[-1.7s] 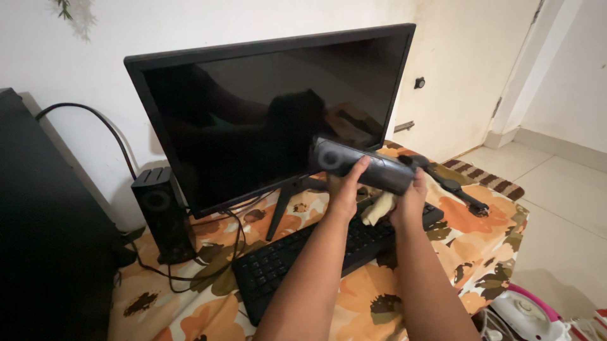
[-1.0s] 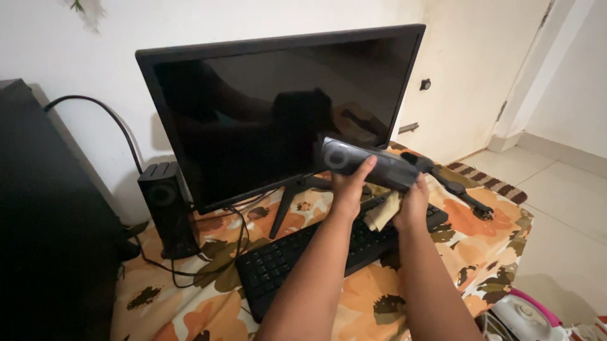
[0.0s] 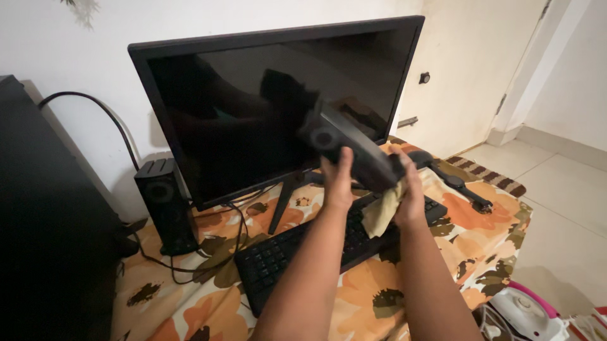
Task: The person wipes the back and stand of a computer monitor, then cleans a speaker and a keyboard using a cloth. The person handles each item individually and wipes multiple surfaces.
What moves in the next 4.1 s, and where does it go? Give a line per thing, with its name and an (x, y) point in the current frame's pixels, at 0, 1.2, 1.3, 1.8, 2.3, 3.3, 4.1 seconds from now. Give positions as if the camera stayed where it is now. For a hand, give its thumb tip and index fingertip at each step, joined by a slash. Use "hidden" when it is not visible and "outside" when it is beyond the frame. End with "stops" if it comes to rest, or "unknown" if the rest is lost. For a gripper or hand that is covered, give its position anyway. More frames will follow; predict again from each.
black rectangular speaker: (351, 147) (364, 129) (365, 130) (379, 134) (367, 130) (384, 149) (373, 146)
pale yellow cloth: (381, 210) (372, 196) (370, 198) (372, 202) (368, 201) (391, 165) (382, 175)
left hand: (347, 150)/(334, 140) (377, 158)/(354, 136) (377, 157)/(353, 135) (384, 166)/(364, 139) (376, 158)/(354, 135) (386, 169)/(374, 159) (373, 170)/(359, 154)
right hand: (411, 164)/(395, 150) (371, 175)/(374, 175) (368, 180)/(372, 179) (383, 171)/(383, 178) (366, 183)/(370, 183) (394, 169)/(396, 163) (386, 182)/(385, 168)

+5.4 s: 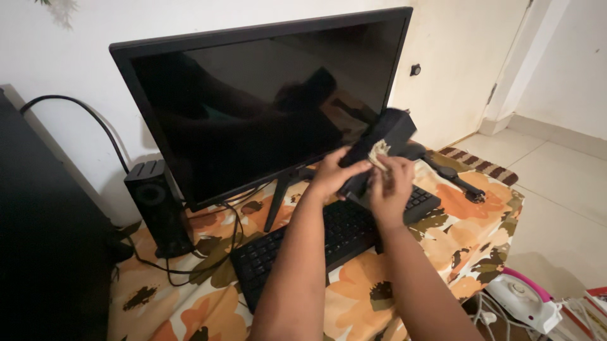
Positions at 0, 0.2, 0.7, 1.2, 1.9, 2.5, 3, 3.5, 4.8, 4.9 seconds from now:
black rectangular speaker: (377, 150) (379, 144) (394, 176) (382, 146) (395, 169) (407, 166) (391, 150) (393, 155) (388, 169) (391, 169)
pale yellow cloth: (378, 156) (376, 160) (424, 182) (405, 154) (423, 174) (427, 174) (388, 193) (404, 178) (409, 159) (417, 165)
left hand: (369, 166)/(359, 155) (366, 160)/(363, 150) (377, 177)/(379, 172) (366, 153)/(367, 141) (386, 176)/(380, 153) (378, 163)/(380, 152) (364, 152)/(363, 146) (387, 162)/(376, 142) (387, 165)/(386, 159) (388, 166)/(388, 159)
right hand: (382, 169)/(386, 156) (376, 170)/(380, 158) (439, 170)/(446, 161) (397, 167)/(408, 146) (411, 162)/(437, 152) (434, 168)/(442, 161) (401, 163)/(393, 148) (415, 164)/(415, 151) (409, 164)/(425, 136) (418, 164)/(436, 140)

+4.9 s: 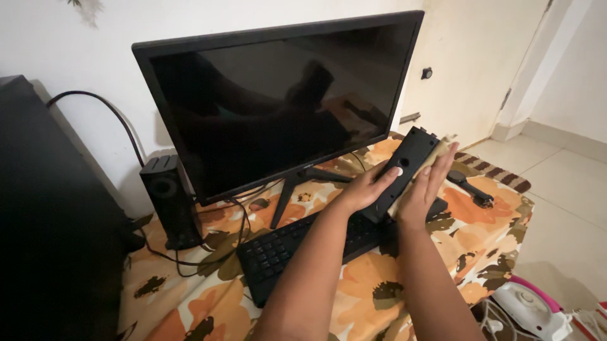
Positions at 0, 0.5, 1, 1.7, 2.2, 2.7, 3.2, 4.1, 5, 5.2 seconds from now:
black rectangular speaker: (401, 172) (393, 153) (392, 153) (390, 153) (355, 144) (372, 144) (392, 153) (439, 105) (395, 112) (397, 117)
pale yellow cloth: (427, 169) (400, 183) (403, 187) (391, 203) (385, 208) (403, 171) (409, 175) (418, 145) (401, 133) (416, 132)
left hand: (397, 169)/(398, 162) (384, 157)/(379, 145) (405, 178)/(380, 145) (399, 177)/(379, 142) (366, 149)/(346, 128) (381, 151)/(357, 125) (393, 167)/(380, 140) (381, 210)/(366, 191) (379, 207)/(365, 187) (380, 209)/(365, 185)
right hand: (428, 168)/(447, 145) (407, 166)/(403, 151) (420, 169)/(417, 152) (421, 166)/(399, 157) (399, 164)/(384, 165) (397, 165)/(405, 150) (383, 181)/(409, 153) (414, 126)/(453, 126) (389, 137)/(409, 129) (412, 129)/(429, 116)

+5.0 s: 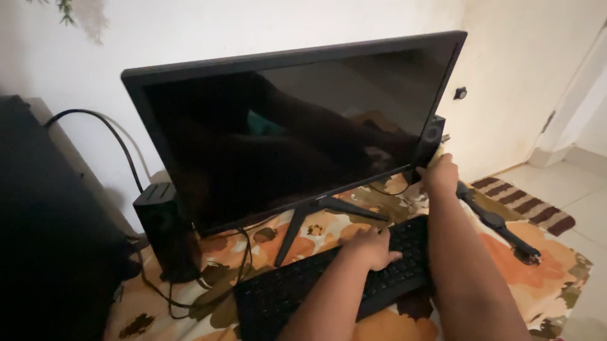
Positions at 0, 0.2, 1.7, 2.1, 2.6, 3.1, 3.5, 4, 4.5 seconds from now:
pale yellow cloth: (432, 166) (450, 169) (405, 215) (426, 187) (383, 194) (388, 195) (293, 246) (419, 191) (309, 229)
black keyboard: (349, 279) (349, 279) (368, 302) (351, 276) (361, 253) (366, 246) (364, 238) stops
left hand: (401, 255)/(386, 227) (402, 256)/(386, 224) (329, 290)/(310, 268) (333, 266)/(313, 239) (335, 247)/(314, 224) (272, 264)/(275, 243) (275, 265)/(281, 241) stops
right hand: (418, 169)/(441, 162) (445, 165)/(467, 152) (433, 241)/(429, 210) (438, 223)/(445, 180) (404, 226)/(397, 187) (407, 221)/(406, 187) (301, 269)/(282, 242) (416, 208)/(428, 183) (327, 242)/(298, 222)

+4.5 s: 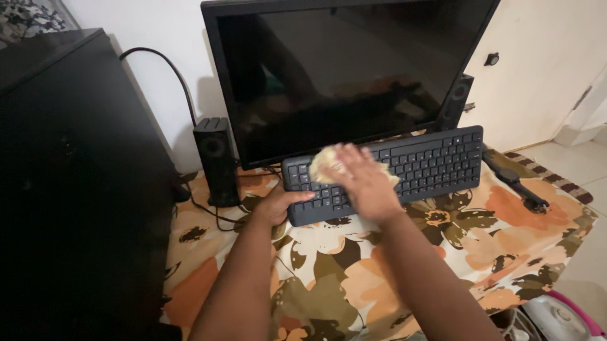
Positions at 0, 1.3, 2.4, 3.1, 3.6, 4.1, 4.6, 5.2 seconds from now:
pale yellow cloth: (340, 167) (459, 150) (403, 143) (403, 142) (449, 137) (465, 134) (324, 161) (421, 141)
black keyboard: (387, 176) (384, 178) (385, 180) (389, 180) (393, 180) (386, 179) (400, 179) (392, 179)
left hand: (310, 196)/(313, 176) (313, 193)/(316, 178) (316, 185)/(313, 174) (320, 190)/(319, 176) stops
right hand: (354, 179)/(331, 159) (450, 162)/(473, 148) (403, 160)/(414, 140) (411, 165)/(402, 139) (442, 156)/(434, 134) (467, 147)/(461, 129) (311, 192)/(312, 154) (417, 166)/(417, 135)

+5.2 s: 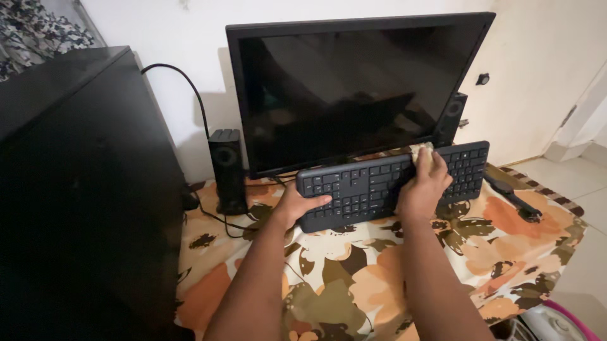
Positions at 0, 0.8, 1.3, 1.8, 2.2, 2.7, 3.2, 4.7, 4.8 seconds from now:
pale yellow cloth: (421, 152) (309, 211) (423, 171) (422, 148) (482, 169) (432, 157) (460, 178) (362, 212) (332, 216)
left hand: (329, 199)/(325, 182) (309, 170)/(314, 175) (328, 185)/(321, 178) (328, 187)/(320, 179) (327, 186)/(321, 179) stops
right hand: (417, 175)/(417, 146) (321, 229)/(309, 222) (424, 182)/(424, 170) (418, 171)/(413, 152) (481, 172)/(489, 162) (436, 172)/(436, 160) (447, 183)/(460, 177) (355, 228)/(357, 218) (334, 234)/(330, 224)

